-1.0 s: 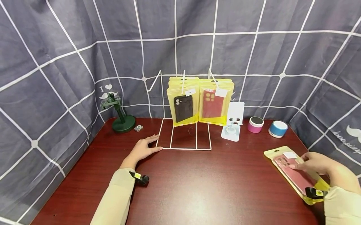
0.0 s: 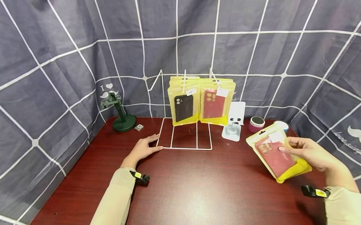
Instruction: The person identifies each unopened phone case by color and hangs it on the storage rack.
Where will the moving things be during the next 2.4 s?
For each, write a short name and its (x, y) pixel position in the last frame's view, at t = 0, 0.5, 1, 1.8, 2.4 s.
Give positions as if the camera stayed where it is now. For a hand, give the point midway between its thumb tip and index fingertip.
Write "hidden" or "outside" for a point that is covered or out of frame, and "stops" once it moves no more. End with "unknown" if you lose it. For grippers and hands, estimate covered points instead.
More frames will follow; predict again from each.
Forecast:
pink phone cases in yellow packaging: (277, 154) (263, 140) (235, 120) (220, 109) (219, 107)
right hand: (284, 151) (271, 139) (243, 119) (224, 105) (224, 104)

